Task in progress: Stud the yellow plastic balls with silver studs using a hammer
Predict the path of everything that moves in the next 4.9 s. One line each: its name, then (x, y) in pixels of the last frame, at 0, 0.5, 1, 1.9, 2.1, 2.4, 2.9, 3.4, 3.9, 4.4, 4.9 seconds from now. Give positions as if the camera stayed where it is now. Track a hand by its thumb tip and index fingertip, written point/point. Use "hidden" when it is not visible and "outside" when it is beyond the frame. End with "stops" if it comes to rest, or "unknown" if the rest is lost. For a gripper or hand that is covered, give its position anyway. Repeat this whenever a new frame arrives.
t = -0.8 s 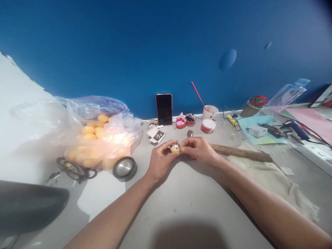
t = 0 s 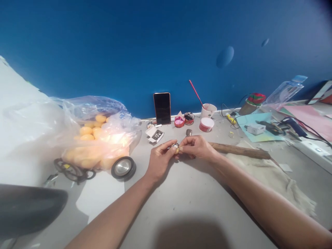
right hand: (180, 151)/(181, 151) (177, 150)/(180, 152) (178, 152)/(180, 152) (179, 146)/(180, 149) (178, 142)/(180, 144) (179, 144)/(181, 145) (179, 147)/(180, 145) (181, 146)/(179, 147) (179, 148)/(180, 150) stops

